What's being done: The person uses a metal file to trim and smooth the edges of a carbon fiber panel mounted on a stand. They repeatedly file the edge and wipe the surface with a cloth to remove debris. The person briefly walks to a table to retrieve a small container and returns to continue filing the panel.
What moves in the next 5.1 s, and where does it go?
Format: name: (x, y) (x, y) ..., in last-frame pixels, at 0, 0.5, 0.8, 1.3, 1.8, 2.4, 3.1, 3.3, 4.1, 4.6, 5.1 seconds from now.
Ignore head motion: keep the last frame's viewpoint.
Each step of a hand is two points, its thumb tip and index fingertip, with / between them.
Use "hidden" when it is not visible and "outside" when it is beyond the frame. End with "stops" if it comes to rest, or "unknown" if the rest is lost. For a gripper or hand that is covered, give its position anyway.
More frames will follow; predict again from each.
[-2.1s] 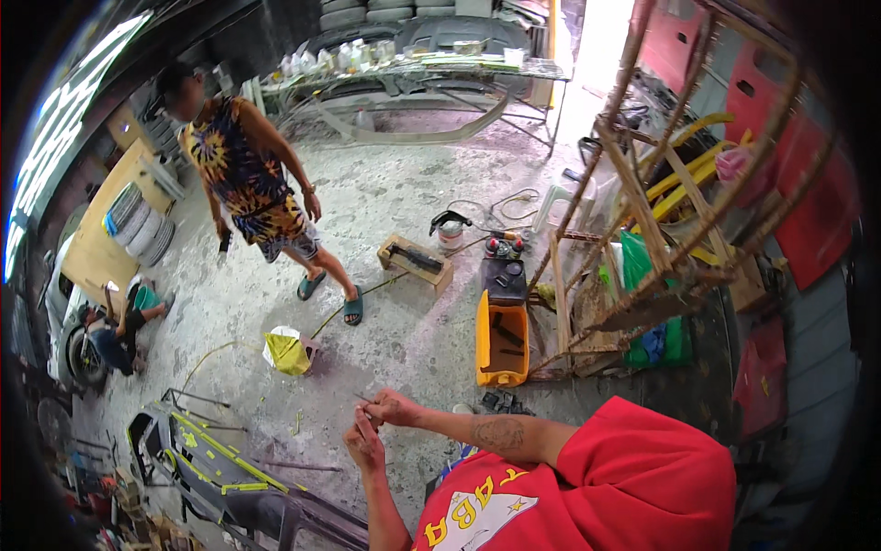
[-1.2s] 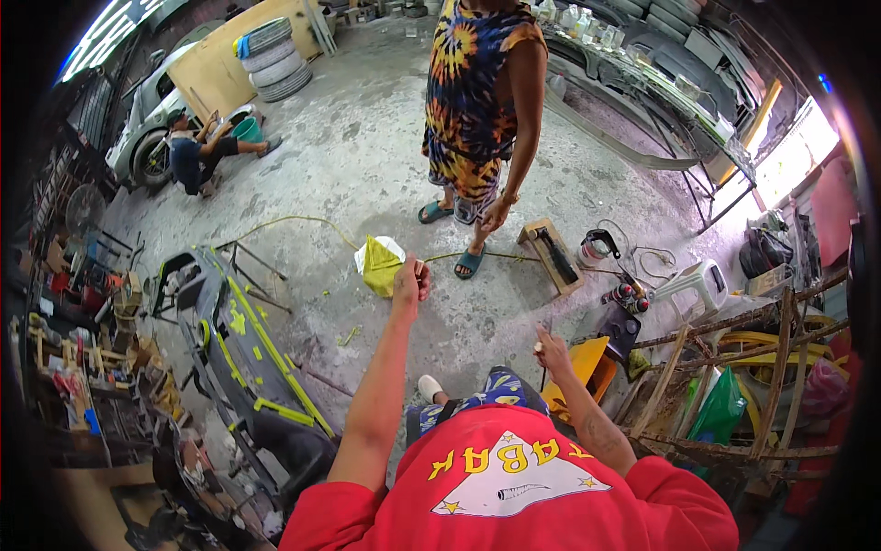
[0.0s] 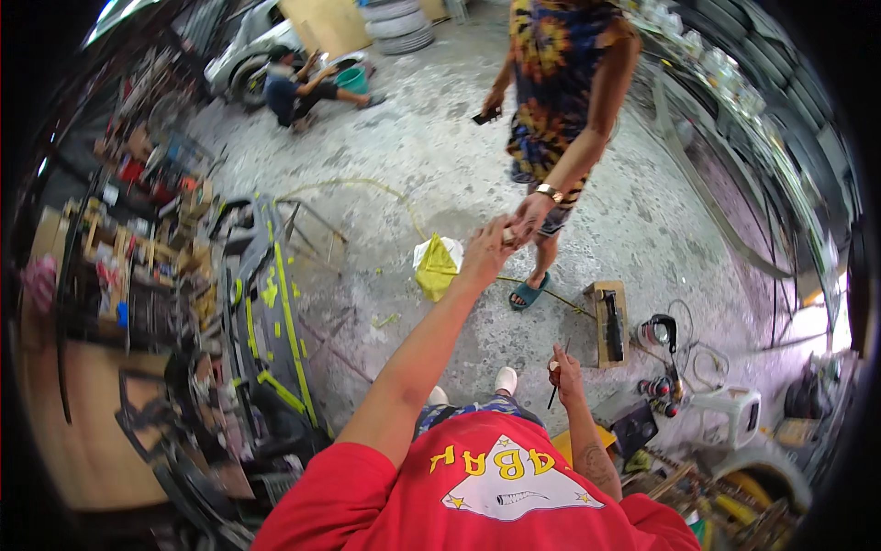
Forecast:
thin metal file: (559, 373) (519, 370) (493, 367) (380, 391) (306, 330) (308, 325) hidden hidden outside outside outside
left hand: (513, 247)/(506, 216) (399, 446)/(394, 448) (421, 507)/(429, 513) (399, 517)/(412, 514) (416, 519)/(427, 521) (391, 513)/(404, 515) (383, 500)/(403, 500) (391, 496)/(415, 503) outside outside outside
right hand: (558, 344)/(551, 365) (513, 319)/(524, 339) (459, 336)/(478, 350) (356, 381)/(371, 392) (298, 346)/(318, 336) (298, 337)/(315, 322) (312, 335)/(319, 318) (308, 328)/(320, 326) outside outside outside

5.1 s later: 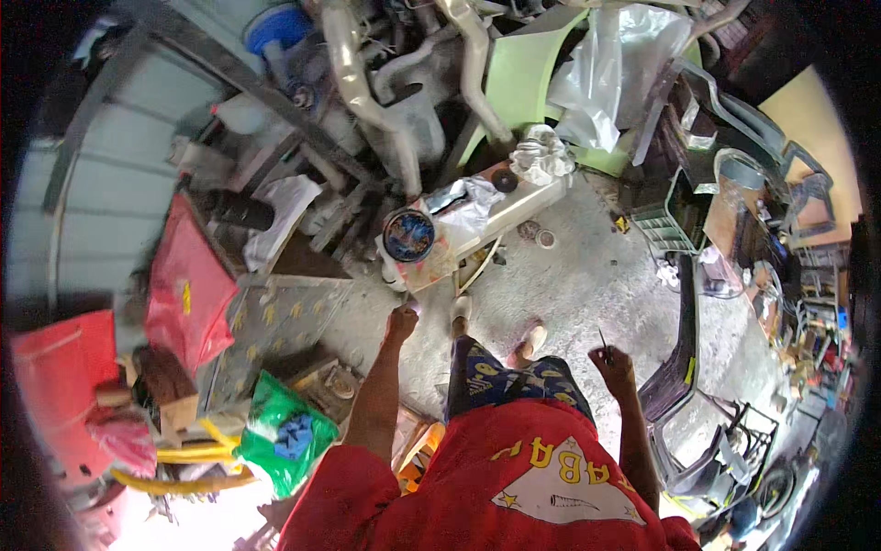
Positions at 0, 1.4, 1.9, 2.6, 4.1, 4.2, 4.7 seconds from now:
thin metal file: (604, 346) (522, 469) (486, 485) outside (697, 451) (700, 453) (692, 451)
left hand: (415, 315)/(413, 315) (498, 314)/(484, 321) (543, 435)/(533, 403) outside/(617, 547) (690, 461)/(689, 453) (693, 462)/(692, 454) (684, 464)/(682, 455)
right hand: (592, 354)/(595, 355) (516, 461)/(513, 461) (495, 480)/(479, 476) outside/(634, 540) (701, 497)/(701, 493) (708, 509)/(710, 505) (703, 511)/(706, 508)

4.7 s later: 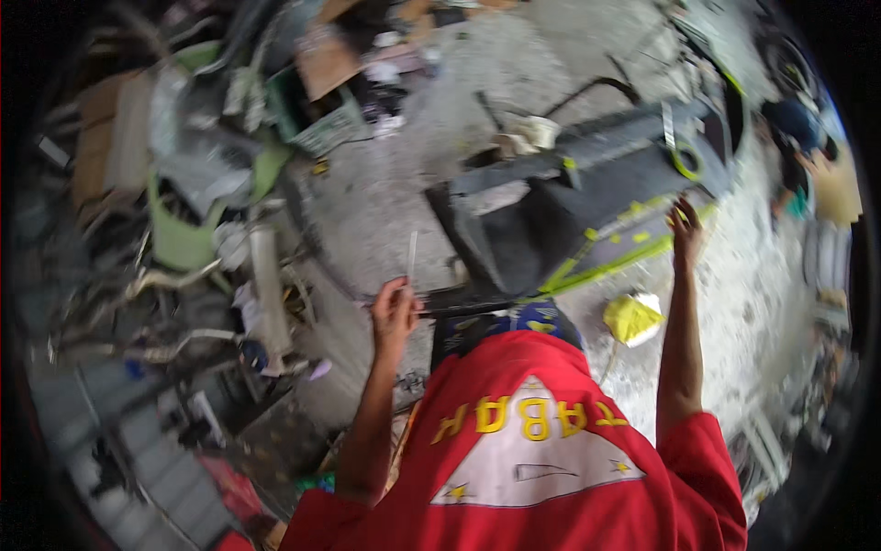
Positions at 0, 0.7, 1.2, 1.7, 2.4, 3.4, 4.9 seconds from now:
thin metal file: (412, 263) (363, 372) (361, 382) (415, 404) hidden hidden hidden
left hand: (407, 290)/(408, 281) (371, 375)/(379, 374) (374, 385)/(378, 381) (410, 410)/(413, 404) (418, 399)/(423, 394) (449, 402)/(455, 397) (424, 402)/(429, 401)
right hand: (674, 207)/(677, 196) (589, 265)/(588, 260) (579, 269)/(579, 267) (634, 244)/(632, 244) (693, 167)/(698, 160) outside (588, 305)/(577, 301)

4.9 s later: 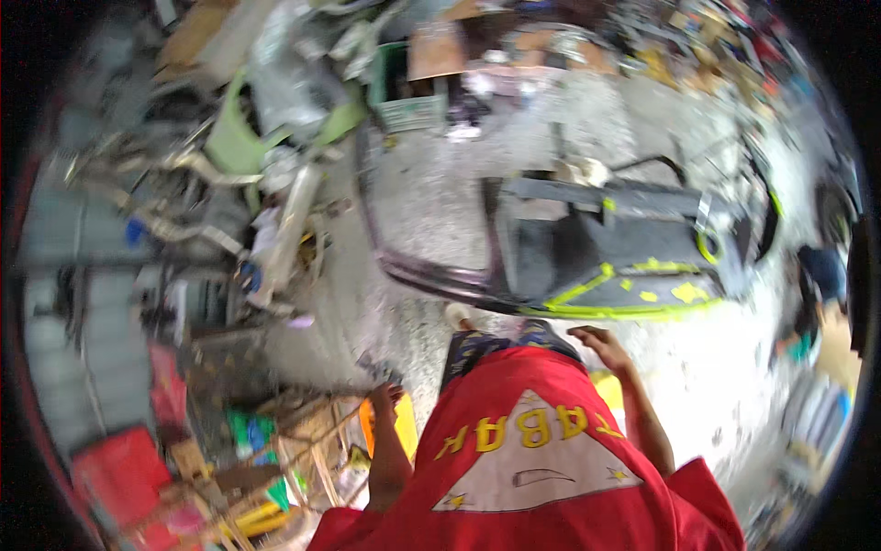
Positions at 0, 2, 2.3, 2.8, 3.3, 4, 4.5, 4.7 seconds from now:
thin metal file: hidden hidden hidden hidden hidden (277, 373) (398, 214) (439, 219)
left hand: (388, 381)/(393, 383) (402, 388)/(406, 389) (400, 388)/(403, 389) (399, 403)/(402, 404) (409, 392)/(413, 399) (288, 385)/(290, 376) (380, 251)/(382, 217) (421, 245)/(424, 224)
right hand: (580, 336)/(571, 332) (599, 293)/(594, 289) (540, 298)/(543, 271) (500, 272)/(511, 241) (556, 314)/(554, 317) (547, 297)/(551, 300) (559, 295)/(560, 298) (561, 301)/(557, 304)

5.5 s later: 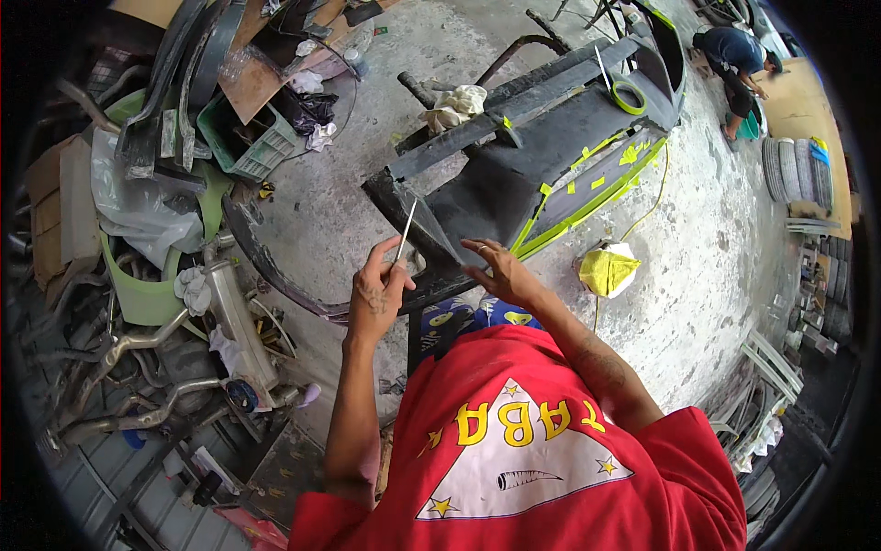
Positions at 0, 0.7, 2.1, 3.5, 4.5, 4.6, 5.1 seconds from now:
thin metal file: (405, 234) (412, 236) (423, 271) (423, 228) stops
left hand: (401, 264)/(400, 242) (404, 266)/(406, 248) (409, 301)/(410, 287) (417, 255)/(416, 237) (427, 260)/(423, 245) stops
right hand: (465, 270)/(464, 240) (449, 313)/(448, 302) (469, 250)/(467, 235) (446, 232)/(439, 230) (444, 239)/(433, 222) stops

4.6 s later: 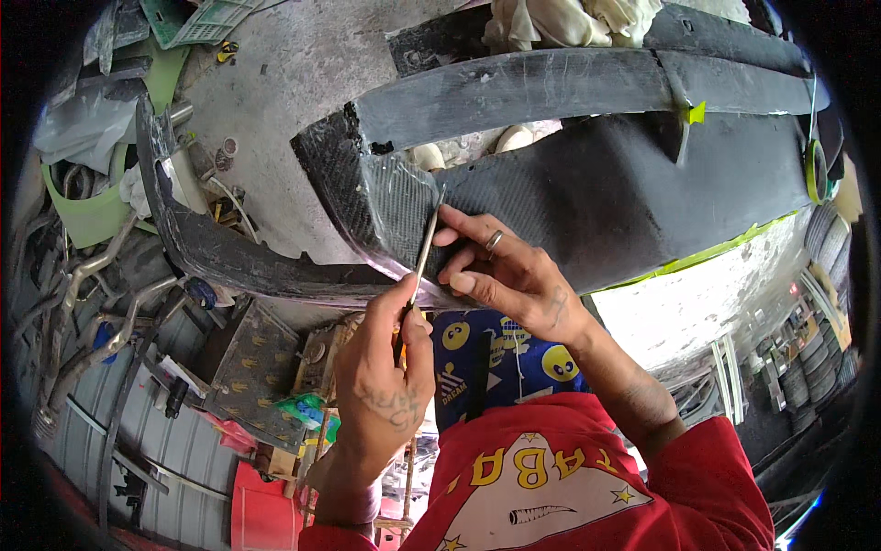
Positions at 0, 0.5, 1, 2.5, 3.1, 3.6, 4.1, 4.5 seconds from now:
left hand: (407, 319)/(410, 279) (414, 319)/(407, 284) (391, 304)/(394, 276) (429, 309)/(423, 288) (418, 307)/(415, 281) (395, 297)/(396, 273) (433, 309)/(426, 284) (425, 306)/(420, 283)
right hand: (459, 284)/(444, 214) (459, 288)/(441, 214) (486, 177)/(465, 147) (481, 168)/(463, 143) (518, 258)/(508, 214) (473, 173)/(464, 169) (507, 195)/(489, 156) (509, 261)/(492, 232)

